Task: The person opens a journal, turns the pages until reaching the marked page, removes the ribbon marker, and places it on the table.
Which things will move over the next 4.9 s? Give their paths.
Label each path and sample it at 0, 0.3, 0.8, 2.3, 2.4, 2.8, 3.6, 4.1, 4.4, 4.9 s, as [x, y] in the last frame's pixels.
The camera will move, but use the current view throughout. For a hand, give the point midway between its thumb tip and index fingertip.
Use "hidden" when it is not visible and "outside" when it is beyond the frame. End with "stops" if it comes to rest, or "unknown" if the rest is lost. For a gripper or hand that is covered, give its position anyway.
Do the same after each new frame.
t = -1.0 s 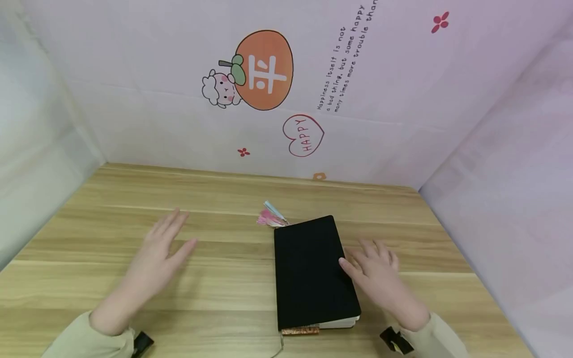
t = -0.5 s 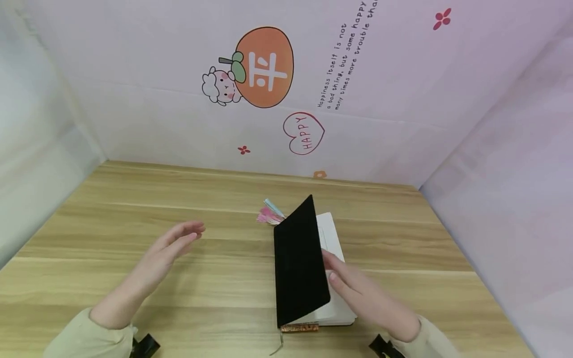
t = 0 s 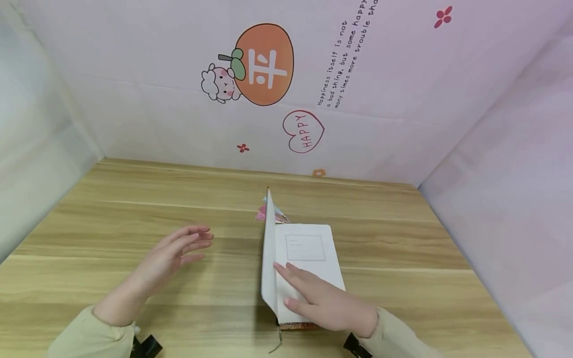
black journal: [300, 273] [278, 271] stops
left hand: [209, 232] [213, 233] [217, 244] [218, 252] stops
right hand: [286, 281] [269, 299] [262, 313] [315, 243] [315, 243] [316, 242] [319, 249] [332, 245] [336, 230] [315, 245]

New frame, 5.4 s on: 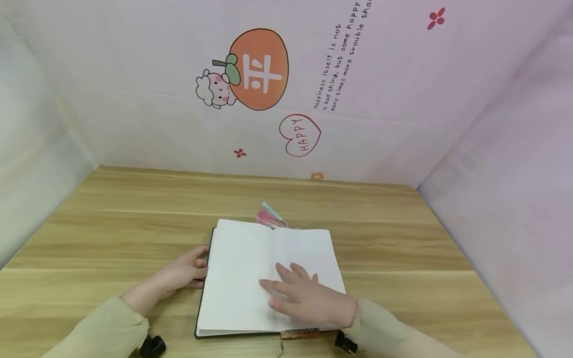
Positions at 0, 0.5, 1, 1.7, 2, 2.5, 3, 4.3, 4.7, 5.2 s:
right hand: [270, 290] [265, 304] [277, 288] [311, 246] [312, 245] [311, 247] [311, 252] [325, 249] [313, 244] [277, 289]

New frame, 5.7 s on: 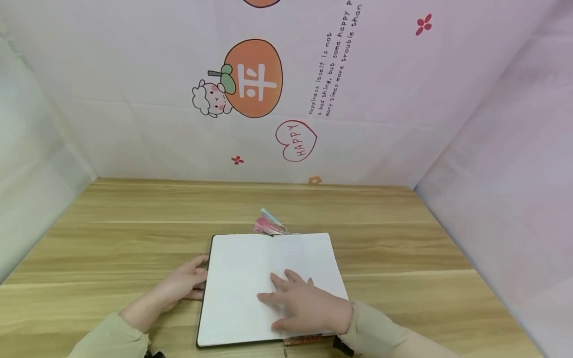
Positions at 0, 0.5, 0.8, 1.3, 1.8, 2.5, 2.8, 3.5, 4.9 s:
right hand: [270, 312] [271, 315] [278, 305] [304, 259] [309, 253] [311, 267] [315, 264] [320, 258] [266, 308]

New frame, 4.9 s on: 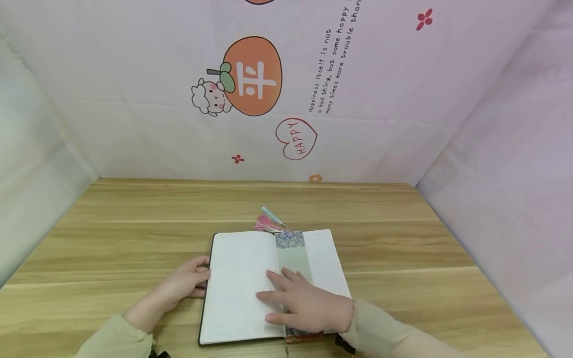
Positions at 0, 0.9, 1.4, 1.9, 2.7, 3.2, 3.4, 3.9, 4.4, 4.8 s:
pale green bookmark with blue floral ends and pink tassel: [295, 272] [295, 272] [295, 272] [296, 281] [296, 281] [317, 257] [328, 249] [351, 248] [354, 252] [354, 252]
right hand: [267, 306] [295, 261] [317, 249] [309, 250] [309, 254] [327, 229] [336, 222] [356, 225] [360, 231] [359, 231]

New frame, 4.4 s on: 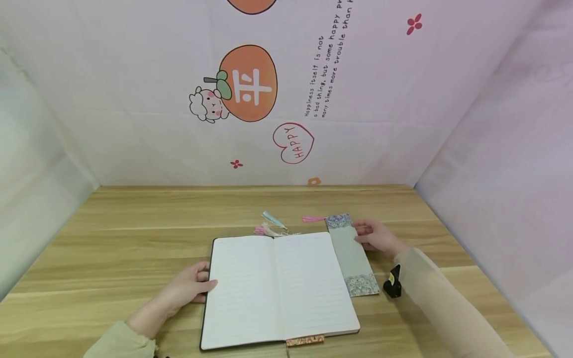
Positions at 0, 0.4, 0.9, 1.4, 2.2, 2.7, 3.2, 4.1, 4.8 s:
right hand: [358, 232] [358, 233] [362, 234] [360, 231] [319, 245] [310, 248] [309, 248] [310, 254] [318, 268]

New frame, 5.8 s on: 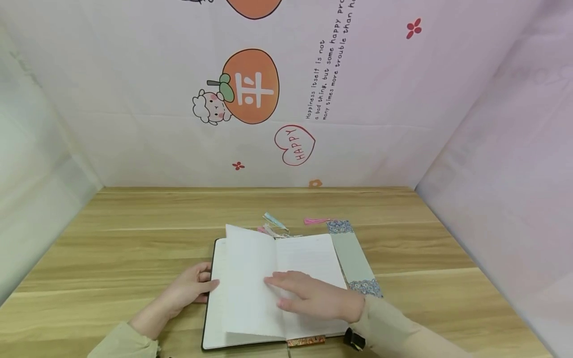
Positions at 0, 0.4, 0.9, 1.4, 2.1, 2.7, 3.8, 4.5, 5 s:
right hand: [276, 290] [270, 309] [272, 313] [294, 288] [309, 259] [312, 253] [313, 261] [327, 267] [326, 269]

